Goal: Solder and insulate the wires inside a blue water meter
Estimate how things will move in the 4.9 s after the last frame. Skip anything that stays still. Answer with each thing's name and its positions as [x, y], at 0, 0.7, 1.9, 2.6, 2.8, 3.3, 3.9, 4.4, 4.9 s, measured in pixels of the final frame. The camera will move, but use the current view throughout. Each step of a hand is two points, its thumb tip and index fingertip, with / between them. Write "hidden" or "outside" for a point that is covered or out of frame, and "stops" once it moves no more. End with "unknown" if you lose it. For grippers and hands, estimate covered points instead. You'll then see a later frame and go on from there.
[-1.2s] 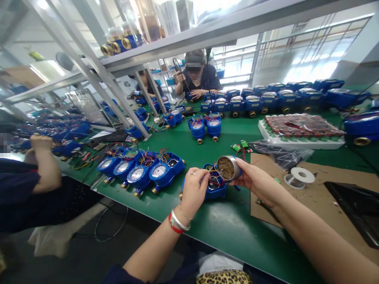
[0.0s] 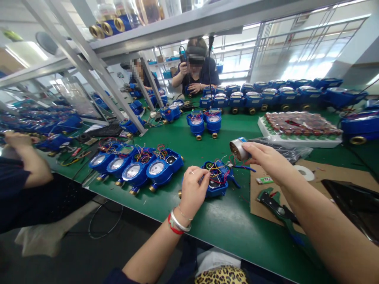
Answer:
round metal tin of soldering flux: [239, 149] [225, 163] [229, 152] [232, 152] stops
left hand: [209, 174]/[211, 176] [208, 174]/[211, 175] [204, 172]/[208, 172] [204, 171]/[208, 170] stops
right hand: [243, 145]/[236, 147] [225, 173]/[216, 155] [226, 146]/[228, 145] [220, 161]/[213, 160] [222, 163]/[213, 160] [223, 164]/[217, 149] [219, 161]/[215, 164] [220, 161]/[219, 165] [235, 159]/[228, 154]

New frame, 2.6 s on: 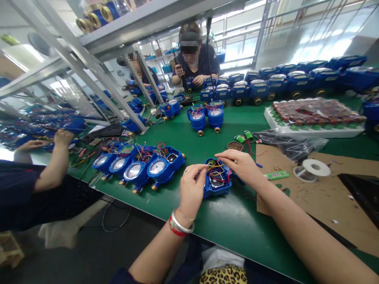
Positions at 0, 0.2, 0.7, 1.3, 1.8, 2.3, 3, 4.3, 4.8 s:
left hand: [204, 169]/[209, 168] [207, 168]/[211, 167] [211, 166]/[212, 164] [209, 167]/[210, 166] [210, 167]/[210, 167] [209, 167]/[210, 167] [216, 170]/[212, 170] [214, 171]/[213, 172] [210, 169]/[210, 170]
right hand: [221, 158]/[215, 157] [224, 160]/[215, 157] [225, 162]/[218, 145] [220, 159]/[217, 161] [222, 159]/[221, 162] [238, 156]/[231, 151] outside unknown

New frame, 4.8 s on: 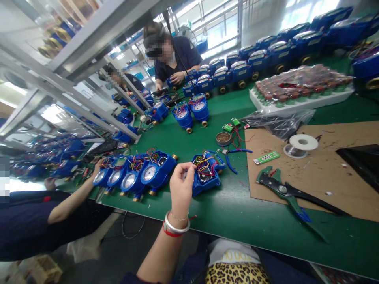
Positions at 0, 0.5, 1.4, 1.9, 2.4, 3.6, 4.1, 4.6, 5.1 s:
black soldering iron: hidden hidden outside outside hidden [264, 152] stops

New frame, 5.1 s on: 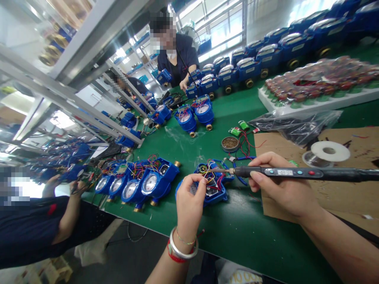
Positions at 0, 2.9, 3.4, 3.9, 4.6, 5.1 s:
left hand: [204, 179]/[205, 181] [195, 188]/[198, 180] [200, 185]/[202, 185] [205, 179]/[206, 179] [200, 169]/[200, 173] [198, 178]/[192, 167]

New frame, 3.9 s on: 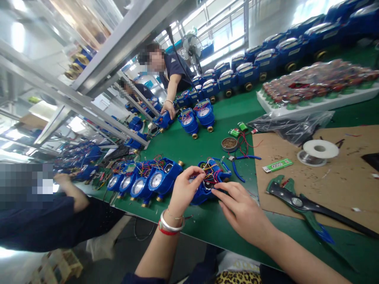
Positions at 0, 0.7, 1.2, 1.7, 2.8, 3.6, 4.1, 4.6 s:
left hand: [205, 174]/[205, 175] [200, 166]/[200, 169] [198, 173]/[193, 164] [110, 198]/[107, 195] [190, 177]/[190, 172] [186, 183]/[189, 176] stops
right hand: [224, 201]/[211, 191] [227, 205]/[212, 193] [225, 206]/[213, 193] [223, 210]/[213, 196] [230, 206]/[212, 193] [231, 216]/[215, 210] [277, 220]/[260, 214] [331, 220]/[303, 211]

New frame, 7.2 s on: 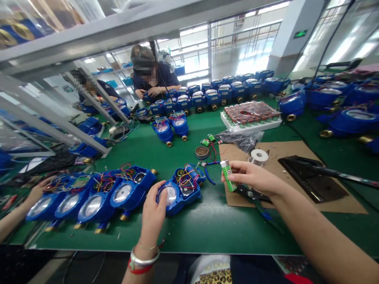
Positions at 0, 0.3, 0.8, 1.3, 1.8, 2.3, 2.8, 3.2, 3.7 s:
green lighter: [229, 176] [228, 176] [221, 172] [204, 161] [199, 190] [202, 193] [210, 166] [201, 172] [203, 172]
left hand: [165, 190]/[165, 183] [165, 190]/[165, 183] [164, 191]/[166, 183] [164, 191]/[166, 183] [183, 190]/[183, 189] [177, 183]/[181, 183] [176, 183]/[179, 183] [178, 181]/[181, 183] [180, 184]/[183, 184]
right hand: [226, 177]/[221, 175] [226, 176]/[222, 176] [216, 170]/[219, 175] [200, 166]/[195, 166] [201, 189]/[198, 192] [202, 194]/[196, 192] [208, 155]/[201, 168] [193, 172]/[194, 174] [190, 164]/[200, 178]

